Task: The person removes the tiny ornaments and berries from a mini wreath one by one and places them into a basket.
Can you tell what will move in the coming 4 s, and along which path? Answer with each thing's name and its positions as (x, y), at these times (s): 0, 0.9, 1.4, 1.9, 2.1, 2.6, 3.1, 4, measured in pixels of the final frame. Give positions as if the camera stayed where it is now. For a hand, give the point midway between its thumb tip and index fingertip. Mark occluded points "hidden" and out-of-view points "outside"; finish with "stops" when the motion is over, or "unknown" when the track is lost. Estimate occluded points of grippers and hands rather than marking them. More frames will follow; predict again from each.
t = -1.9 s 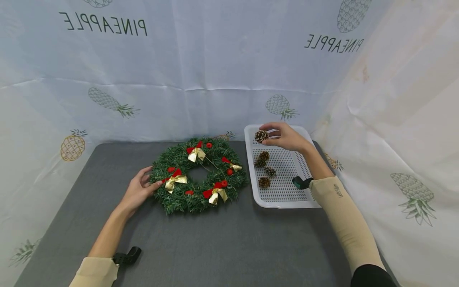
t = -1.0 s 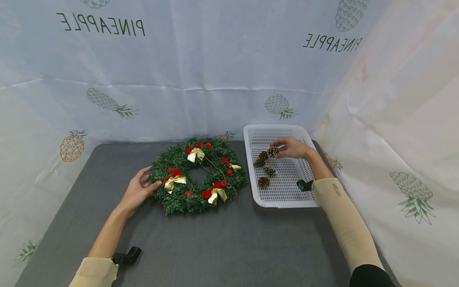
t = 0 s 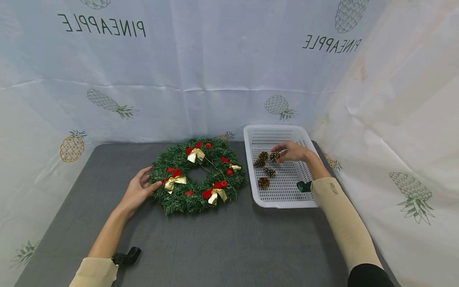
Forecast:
right hand: (275, 158) (275, 156) (273, 150) (266, 143) (259, 142) (242, 145) (233, 154) (206, 176)

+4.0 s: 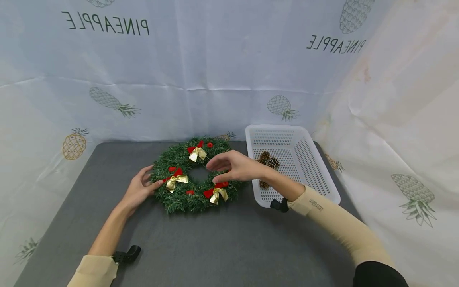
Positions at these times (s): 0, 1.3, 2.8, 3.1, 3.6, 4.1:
small red ornament: (191, 192) (189, 192) (187, 189) (186, 186) (191, 171) (201, 162)
right hand: (209, 176) (187, 194) (185, 191) (184, 187) (189, 172) (199, 164)

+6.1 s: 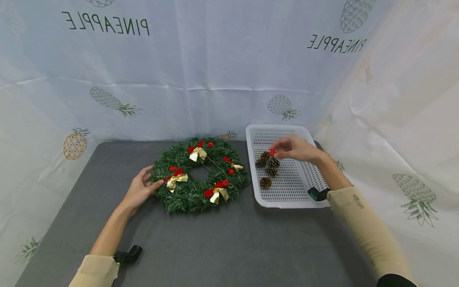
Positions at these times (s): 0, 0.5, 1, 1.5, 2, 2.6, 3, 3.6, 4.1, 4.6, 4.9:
small red ornament: (273, 153) (275, 164) (276, 168) (278, 170) (295, 196) stops
right hand: (274, 155) (276, 166) (278, 170) (280, 172) (279, 172) (268, 166) (263, 164) (251, 166) (235, 176) (227, 180) (226, 182)

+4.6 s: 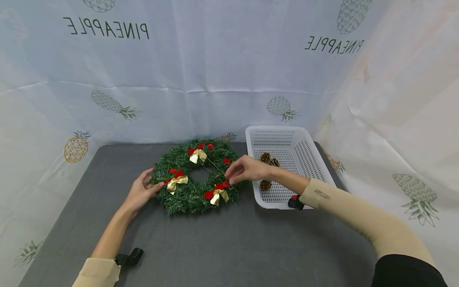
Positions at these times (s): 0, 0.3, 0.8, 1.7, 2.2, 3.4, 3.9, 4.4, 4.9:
small red ornament: (226, 185) (226, 185) (225, 186) (224, 185) (225, 184) (232, 164) (242, 155) (259, 147) (270, 150)
right hand: (227, 181) (226, 183) (224, 184) (223, 187) (224, 187) (231, 166) (243, 156) (260, 149) (272, 151)

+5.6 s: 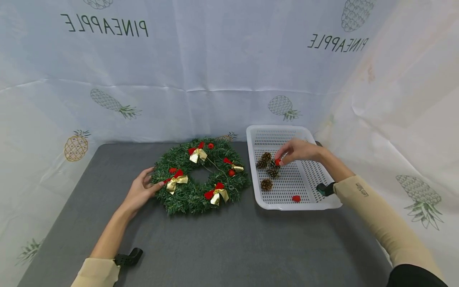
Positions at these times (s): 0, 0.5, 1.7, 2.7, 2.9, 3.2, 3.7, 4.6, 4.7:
small red ornament: (278, 162) (279, 172) (278, 183) stops
right hand: (279, 164) (280, 173) (279, 178) (274, 162) (272, 159) (267, 156) (249, 157) (228, 158) (228, 159)

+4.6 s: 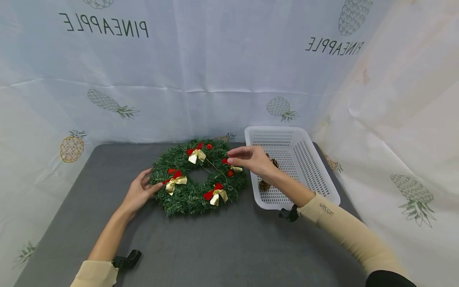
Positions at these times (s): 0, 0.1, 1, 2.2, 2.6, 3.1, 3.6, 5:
small red ornament: (231, 173) (231, 173) (231, 173) (231, 174) (231, 171) (231, 173) (230, 170) (223, 157)
right hand: (227, 158) (228, 160) (228, 172) (230, 178) (231, 175) (231, 175) (229, 171) (223, 157)

